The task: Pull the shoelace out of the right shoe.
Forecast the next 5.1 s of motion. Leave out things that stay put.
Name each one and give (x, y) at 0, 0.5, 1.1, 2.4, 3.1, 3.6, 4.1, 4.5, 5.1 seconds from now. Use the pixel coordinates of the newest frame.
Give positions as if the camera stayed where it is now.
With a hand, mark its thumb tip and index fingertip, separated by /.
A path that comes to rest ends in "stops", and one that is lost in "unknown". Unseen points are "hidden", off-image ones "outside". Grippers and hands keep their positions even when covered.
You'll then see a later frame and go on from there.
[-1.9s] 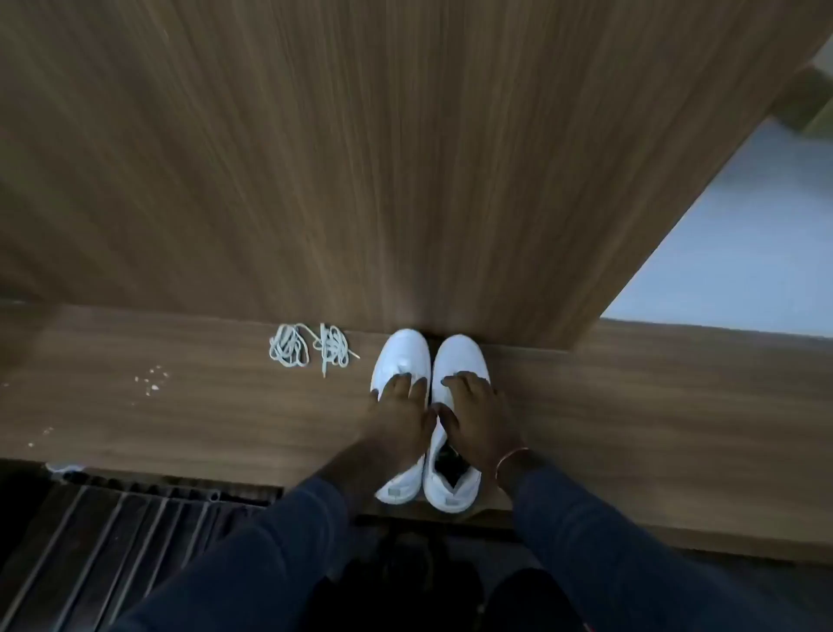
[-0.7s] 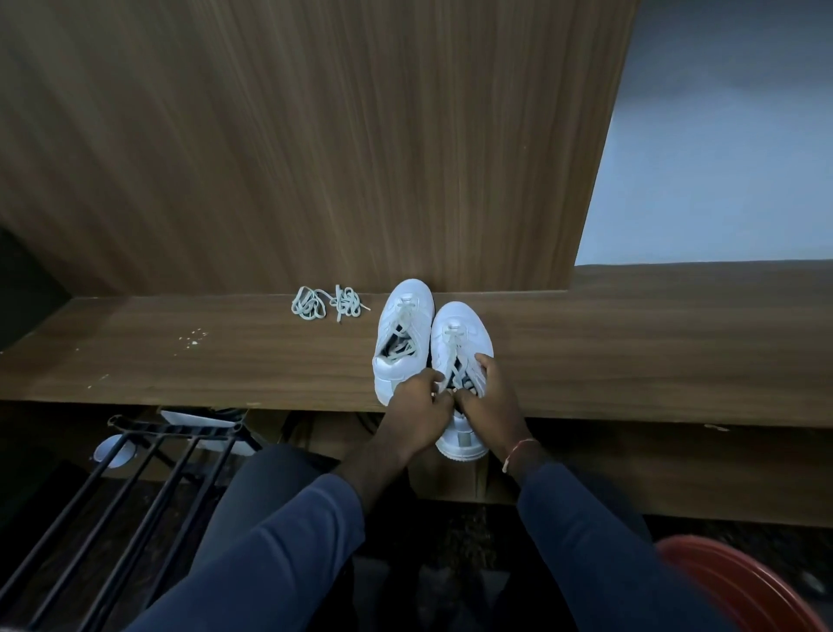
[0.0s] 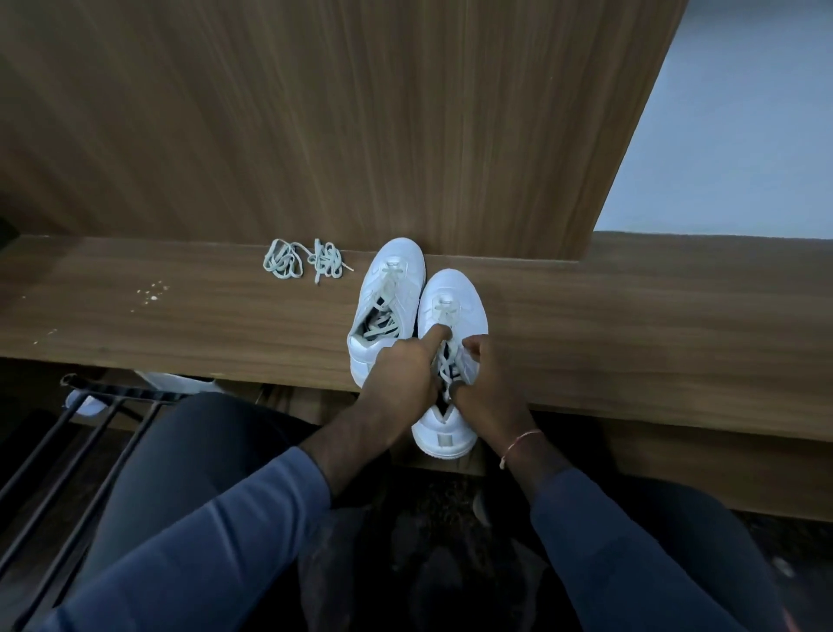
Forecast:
white shoelace: (448, 354) (449, 350) (426, 346) (431, 336) (419, 345) (424, 327) (443, 338) (432, 341) (433, 330)
left hand: (431, 368)/(446, 331) (436, 361)/(449, 367) (417, 340)/(422, 336) (429, 349)/(432, 358) (411, 356)/(409, 323) (330, 284)/(339, 290) (414, 336)/(409, 309) (431, 366)/(429, 336) (432, 382)/(434, 335)
right hand: (456, 386)/(460, 346) (451, 370)/(452, 353) (445, 356)/(437, 327) (491, 340)/(505, 304) (466, 337)/(452, 323) (516, 322)/(507, 326) (504, 334)/(500, 328) (461, 350)/(466, 350) (506, 332)/(518, 298)

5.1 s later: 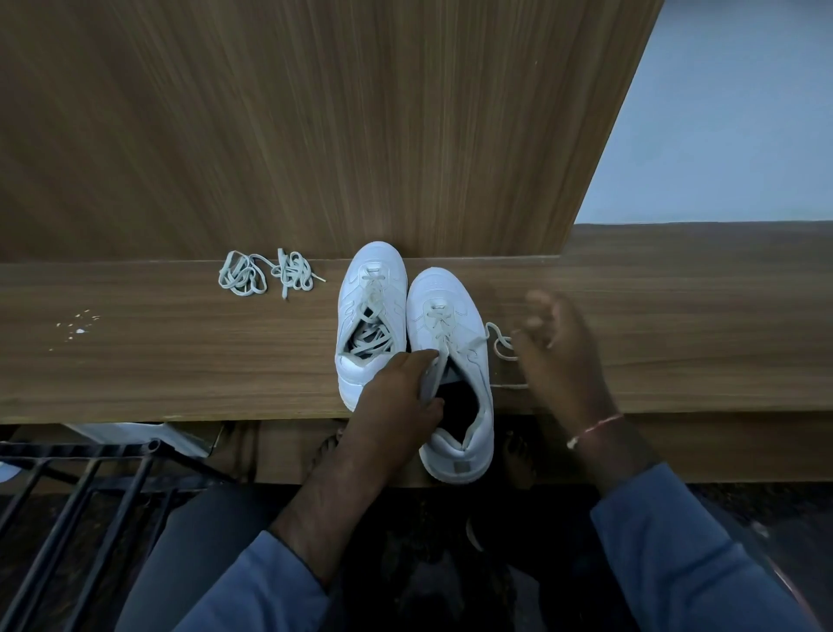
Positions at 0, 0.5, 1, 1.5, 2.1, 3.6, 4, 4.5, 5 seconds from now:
white sneaker: (450, 373) (454, 377) (463, 388) stops
white shoelace: (466, 341) (466, 341) (466, 353) (458, 343) (455, 340) (468, 360) (459, 346) (456, 361) (460, 370)
left hand: (440, 398)/(435, 345) (428, 362)/(421, 364) (458, 372)/(456, 349) (435, 337)/(437, 334) (422, 315)/(428, 317) (463, 357)/(465, 356) (433, 315)/(431, 315) (426, 370)/(450, 376) (458, 384)/(455, 384)
right hand: (516, 334)/(523, 296) (477, 361)/(482, 365) (470, 371)/(477, 354) (481, 363)/(476, 358) (477, 363)/(473, 361) (468, 363)/(470, 361) (471, 364)/(470, 360) (467, 363)/(469, 361) (477, 364)/(459, 356)

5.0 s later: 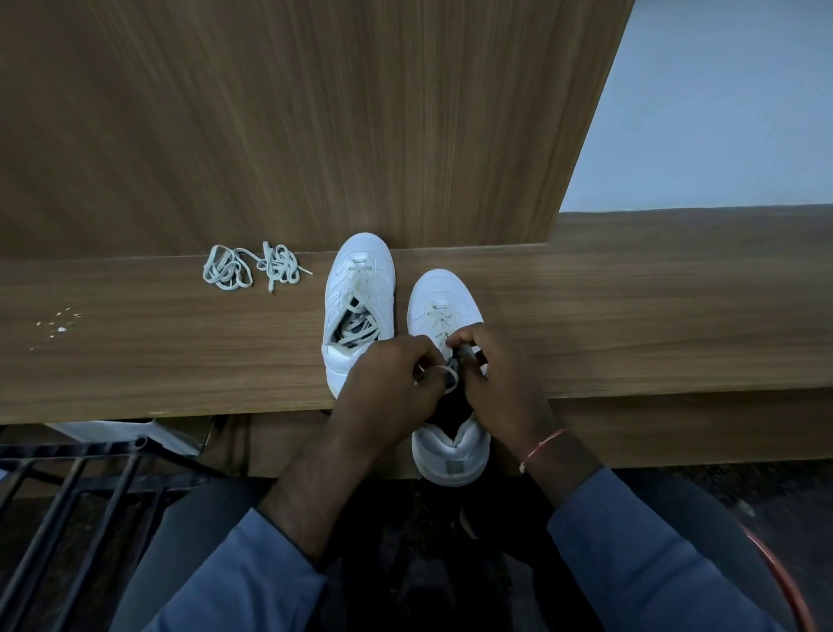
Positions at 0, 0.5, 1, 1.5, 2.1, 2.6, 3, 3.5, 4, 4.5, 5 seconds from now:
white shoelace: (442, 352) (438, 346) (438, 343) (502, 328) (447, 335) (436, 330) (441, 335) (453, 332) (472, 338) (443, 341) (459, 350)
left hand: (444, 370)/(442, 370) (437, 359)/(428, 357) (429, 361)/(427, 352) (426, 369)/(426, 358) (429, 368)/(418, 366) (423, 366)/(419, 366) (421, 366)/(421, 355) (421, 370)/(427, 359) (422, 371)/(429, 360) stops
right hand: (464, 350)/(446, 343) (444, 359)/(442, 355) (438, 360)/(446, 370) (606, 265)/(604, 265) (451, 380)/(455, 337) (435, 364)/(434, 356) (461, 338)/(466, 331) (491, 325)/(492, 312) (511, 309)/(512, 308) (440, 357)/(442, 355) (478, 332)/(469, 332)

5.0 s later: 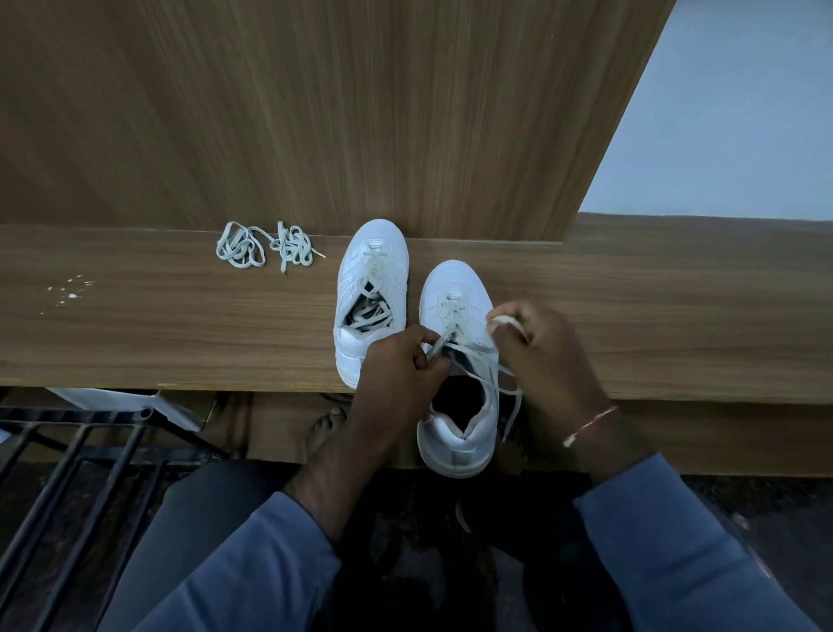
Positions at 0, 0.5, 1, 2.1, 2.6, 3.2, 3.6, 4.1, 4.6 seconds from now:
white shoelace: (474, 341) (469, 338) (498, 361) (458, 348) stops
left hand: (440, 359)/(444, 347) (440, 359)/(445, 350) (438, 358)/(443, 351) (436, 349)/(447, 328) (428, 352)/(449, 323) (440, 363)/(445, 346) (440, 366)/(448, 348) (442, 362)/(450, 341) (438, 370)/(448, 348)
right hand: (494, 324)/(484, 324) (466, 346)/(488, 364) (552, 281)/(540, 318) (471, 356)/(475, 356) (469, 362)/(469, 340) (464, 351)/(470, 338) (467, 328)/(459, 331) (481, 319)/(465, 326) (461, 320)/(456, 330)

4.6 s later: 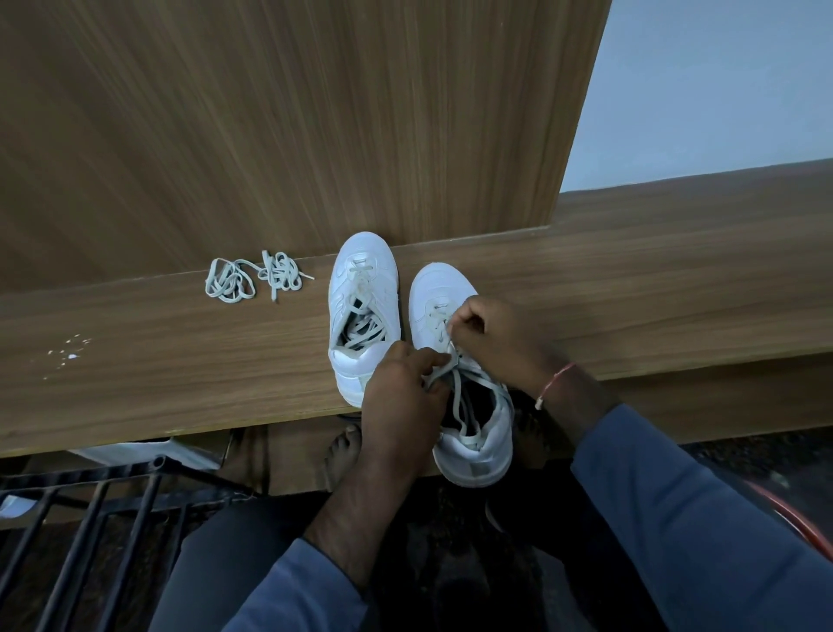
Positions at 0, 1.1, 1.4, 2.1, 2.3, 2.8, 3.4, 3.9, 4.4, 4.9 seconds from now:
white shoelace: (453, 351) (457, 345) (456, 345) (468, 323) (458, 325) (457, 324) (491, 321) (479, 328) (505, 306) (455, 327)
left hand: (437, 377)/(445, 353) (438, 379)/(447, 352) (443, 375)/(447, 352) (440, 378)/(448, 352) (441, 376)/(447, 353) (445, 377)/(450, 354) (444, 378)/(452, 355) (438, 377)/(441, 341) (432, 349)/(449, 346) (447, 344)/(443, 369)
right hand: (454, 323)/(450, 333) (460, 293)/(458, 294) (456, 313)/(457, 324) (481, 292)/(474, 305) (453, 326)/(455, 335) (456, 319)/(463, 334) (541, 259)/(534, 264) (497, 301)/(510, 281) (463, 364)/(458, 339) (469, 348)/(456, 352)

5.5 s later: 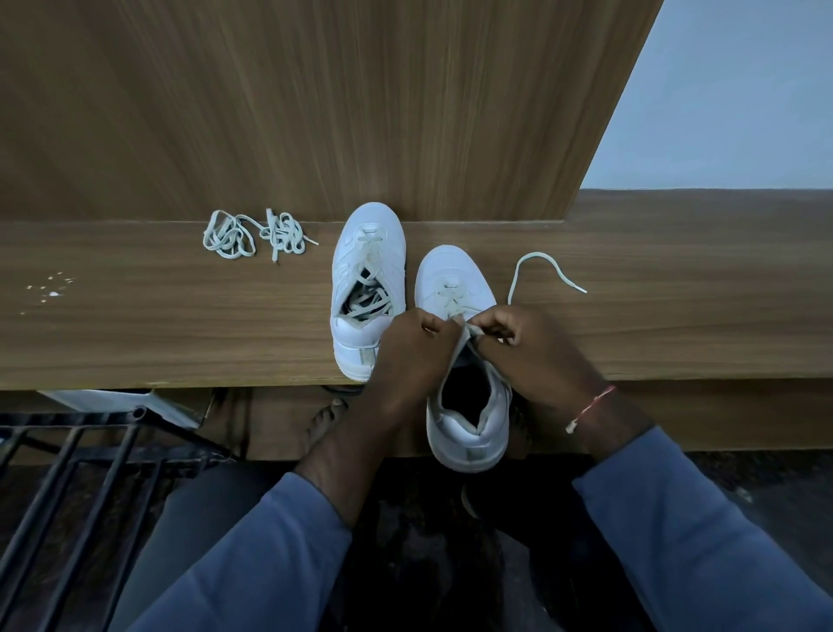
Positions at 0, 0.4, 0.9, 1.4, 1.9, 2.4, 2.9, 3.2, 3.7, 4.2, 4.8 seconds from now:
white shoelace: (456, 308) (455, 304) (448, 304) (452, 297) (445, 309) (448, 315) (443, 311) (451, 312) (438, 306) (443, 309) (462, 321)
left hand: (459, 308)/(457, 343) (455, 306)/(452, 331) (434, 291)/(437, 300) (436, 274)/(452, 287) (456, 325)/(450, 349) (462, 340)/(446, 362) (440, 331)/(448, 325) (454, 334)/(453, 335) (407, 303)/(414, 316) (442, 339)/(427, 340) (473, 297)/(447, 335)

